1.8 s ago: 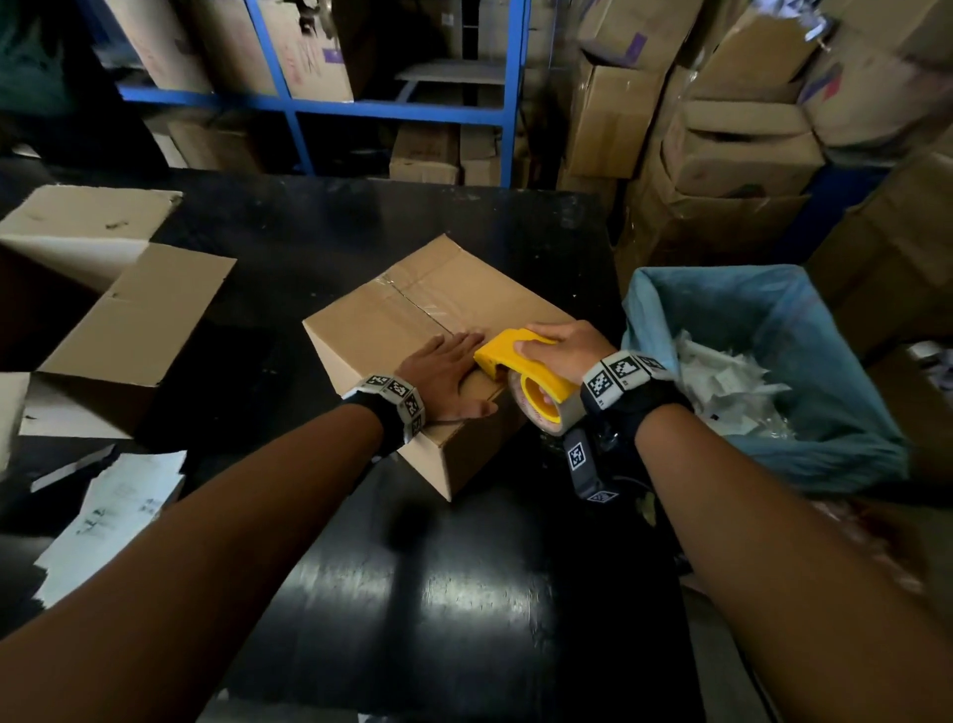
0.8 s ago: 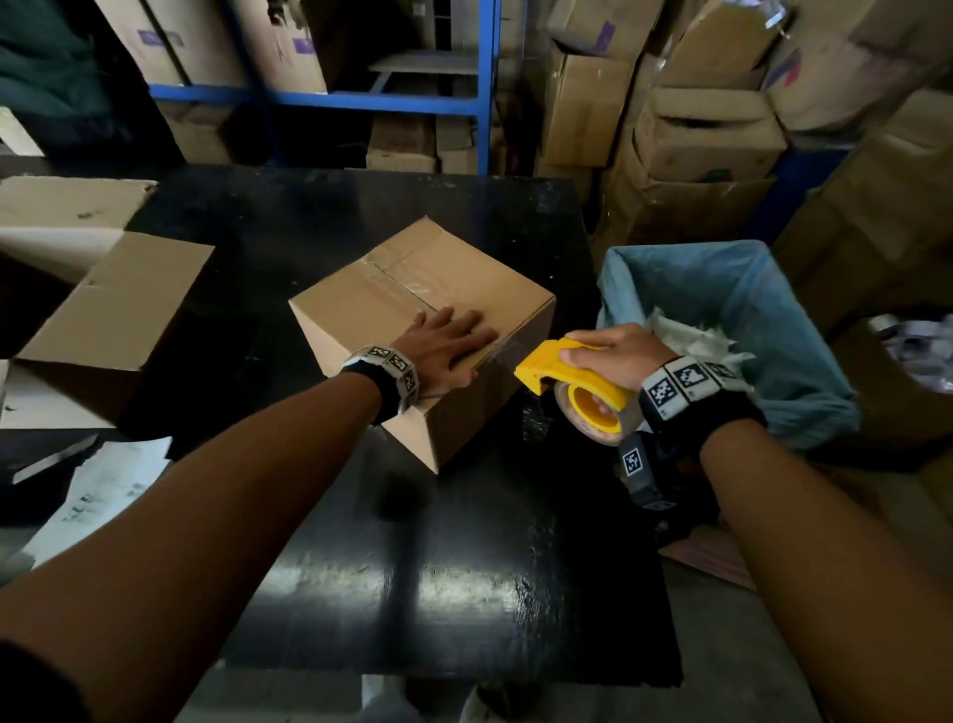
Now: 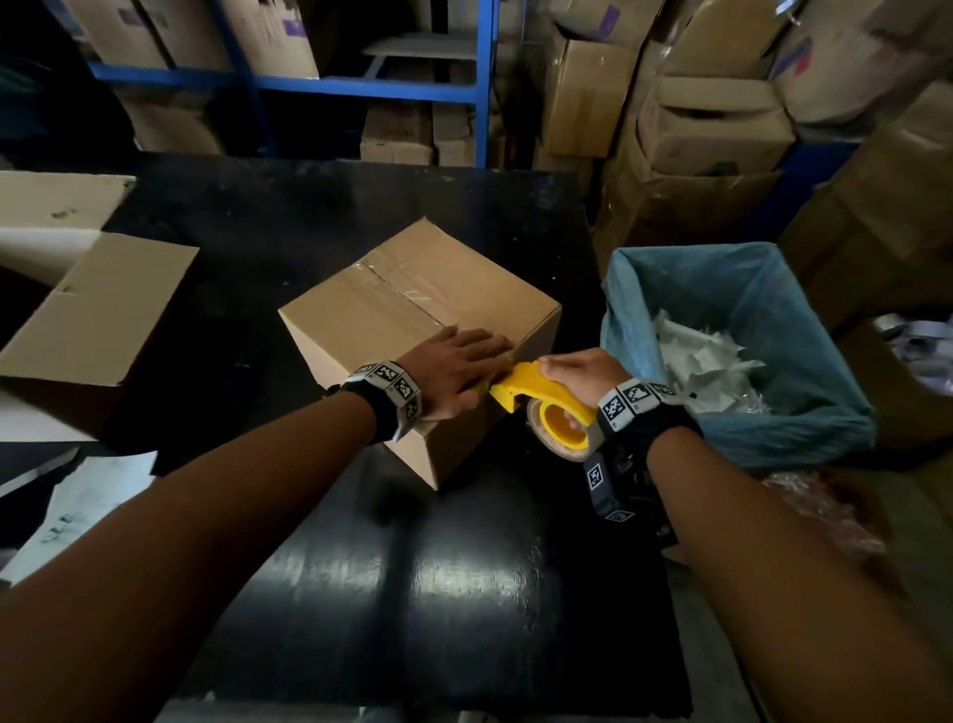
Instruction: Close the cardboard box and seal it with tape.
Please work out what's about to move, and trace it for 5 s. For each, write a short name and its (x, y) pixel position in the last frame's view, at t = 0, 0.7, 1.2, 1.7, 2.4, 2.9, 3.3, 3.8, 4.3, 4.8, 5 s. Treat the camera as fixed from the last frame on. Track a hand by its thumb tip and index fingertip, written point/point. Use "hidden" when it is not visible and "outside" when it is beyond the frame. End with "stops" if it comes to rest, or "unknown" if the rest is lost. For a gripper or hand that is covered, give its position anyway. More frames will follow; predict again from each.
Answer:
taped cardboard box: (420, 335) (418, 333) (416, 332) (418, 339) (446, 357) (463, 365) (463, 365) (462, 368) (458, 360) (462, 364) (463, 370)
yellow tape dispenser: (548, 405) (558, 417) (573, 428) (574, 449) (568, 468) (564, 481) stops
left hand: (486, 390)/(516, 354) (489, 389)/(514, 350) (486, 392)/(514, 358) (495, 390)/(520, 353) (395, 318)/(393, 289) (385, 329)/(377, 300) (378, 323)/(361, 297) (375, 341)/(364, 315) (372, 317)/(366, 292) (402, 347)/(392, 307) (388, 336)/(391, 302)
right hand: (537, 362)/(537, 359) (555, 368)/(565, 402) (577, 414)/(579, 393) (552, 466)/(574, 419) (474, 343)/(518, 316) (490, 336)/(518, 305) (493, 325)/(518, 297) (481, 331)/(486, 300) (477, 332)/(489, 336) (486, 338)/(512, 304) (480, 340)/(504, 321)

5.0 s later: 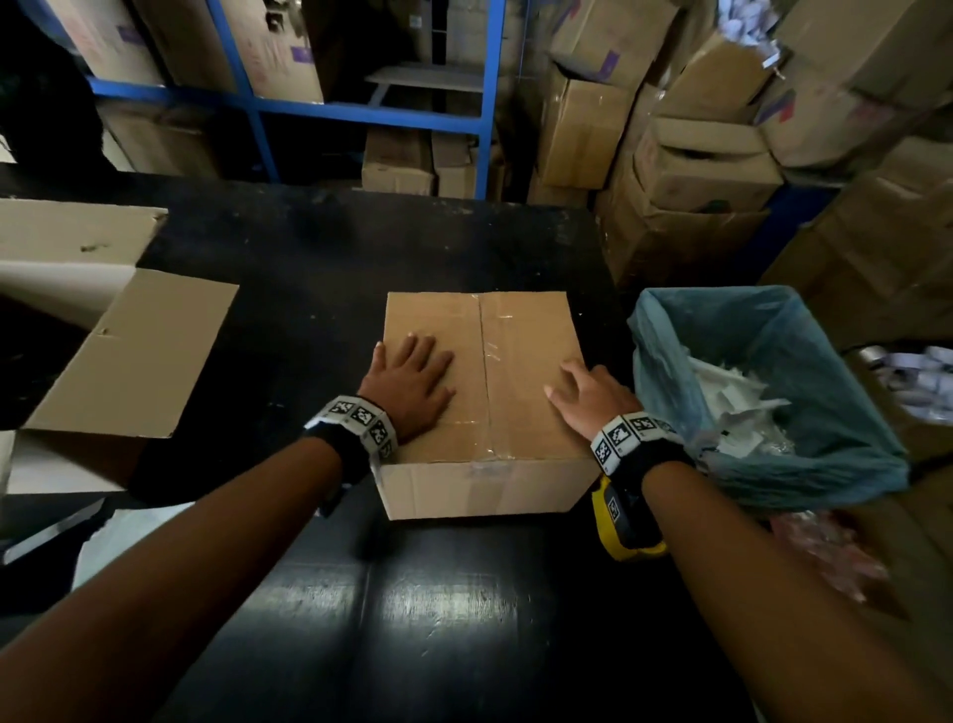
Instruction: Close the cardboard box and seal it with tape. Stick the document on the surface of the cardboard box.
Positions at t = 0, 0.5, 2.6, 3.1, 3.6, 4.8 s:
white printed label document: (122, 540) (122, 540) (113, 581) (137, 578) (191, 543) (421, 320)
left hand: (454, 384)/(450, 347) (469, 399)/(454, 354) unknown
right hand: (546, 388)/(564, 366) (528, 389)/(539, 358) (113, 610)/(170, 583) (176, 568)/(185, 569) (219, 526)/(225, 537) (484, 369)/(477, 378)

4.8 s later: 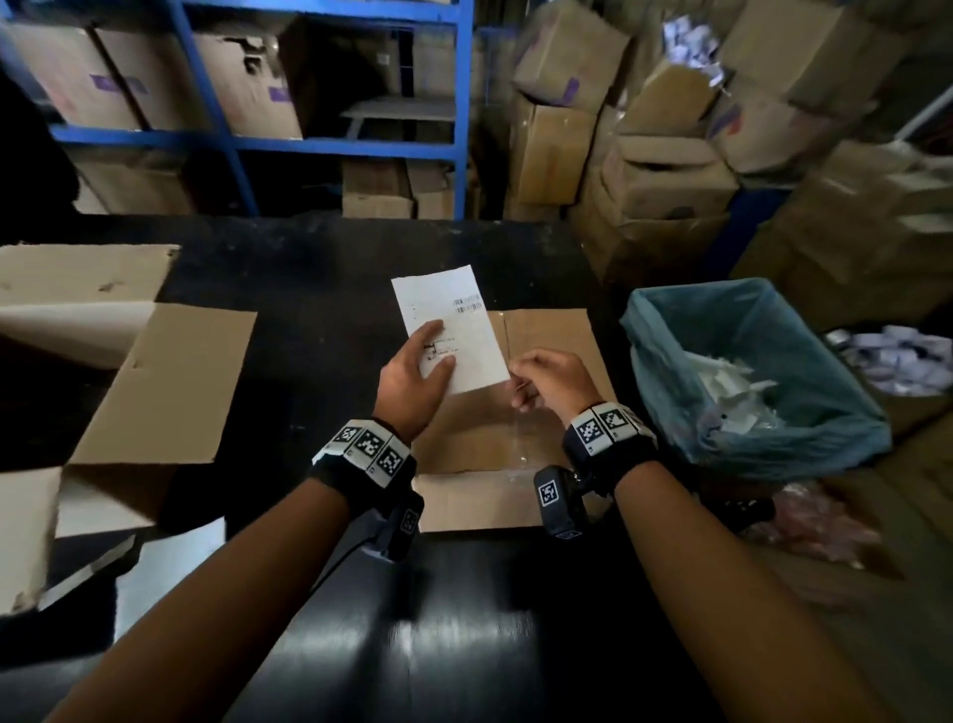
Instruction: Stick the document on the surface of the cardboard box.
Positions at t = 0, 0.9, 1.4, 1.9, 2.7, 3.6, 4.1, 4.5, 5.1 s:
white printed label document: (450, 328) (437, 333) (432, 339) (424, 324) (422, 329) (344, 383) (361, 500) (348, 567) (409, 551)
white label backing sheet: hidden hidden hidden (423, 332) (442, 337) (536, 341) (458, 571) (474, 589) (474, 583)
left hand: (448, 358)/(437, 322) (447, 351)/(441, 335) (421, 323)/(435, 329) (400, 330)/(411, 336) (381, 344)/(391, 354) (289, 410)/(298, 413) (319, 512)/(324, 503) (312, 573)/(314, 558) (390, 561)/(397, 552)
right hand: (514, 367)/(509, 376) (485, 330)/(481, 333) (438, 325)/(433, 328) (434, 332)/(433, 334) (457, 325)/(456, 319) (573, 331)/(566, 327) (481, 554)/(479, 559) (507, 578)/(492, 595) (392, 480)/(418, 504)

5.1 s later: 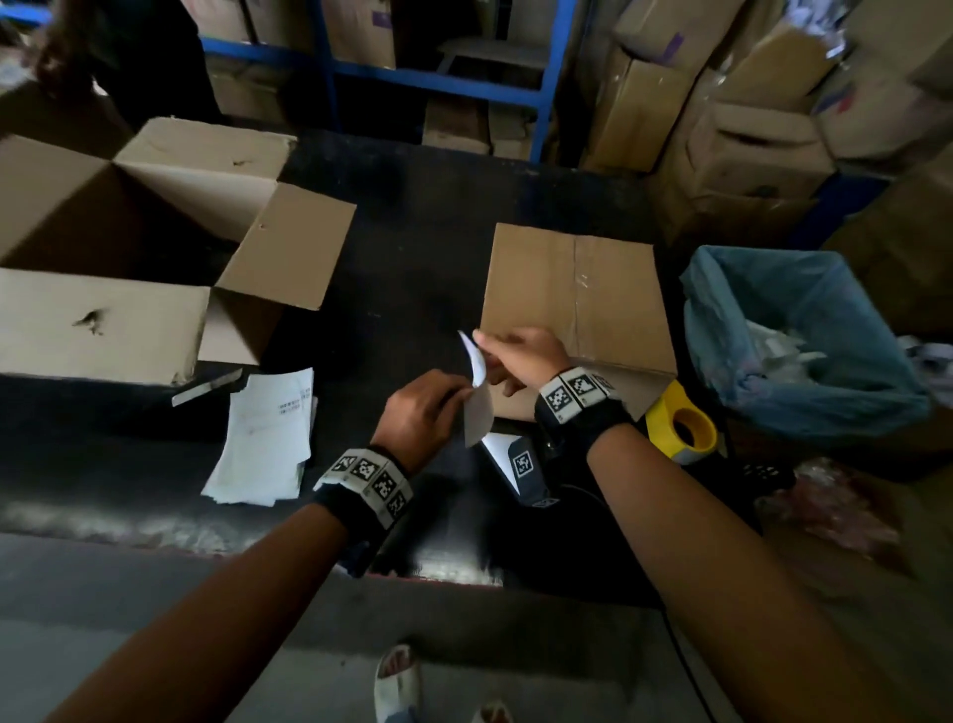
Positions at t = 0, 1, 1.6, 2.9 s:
white printed label document: (475, 391) (502, 287) (527, 289) (526, 298)
left hand: (461, 392)/(467, 388) (465, 273)/(463, 282) (496, 269)/(495, 278) (522, 289)/(523, 260)
right hand: (471, 332)/(486, 361) (537, 277)/(536, 276) (554, 281)/(558, 281) (537, 316)/(543, 268)

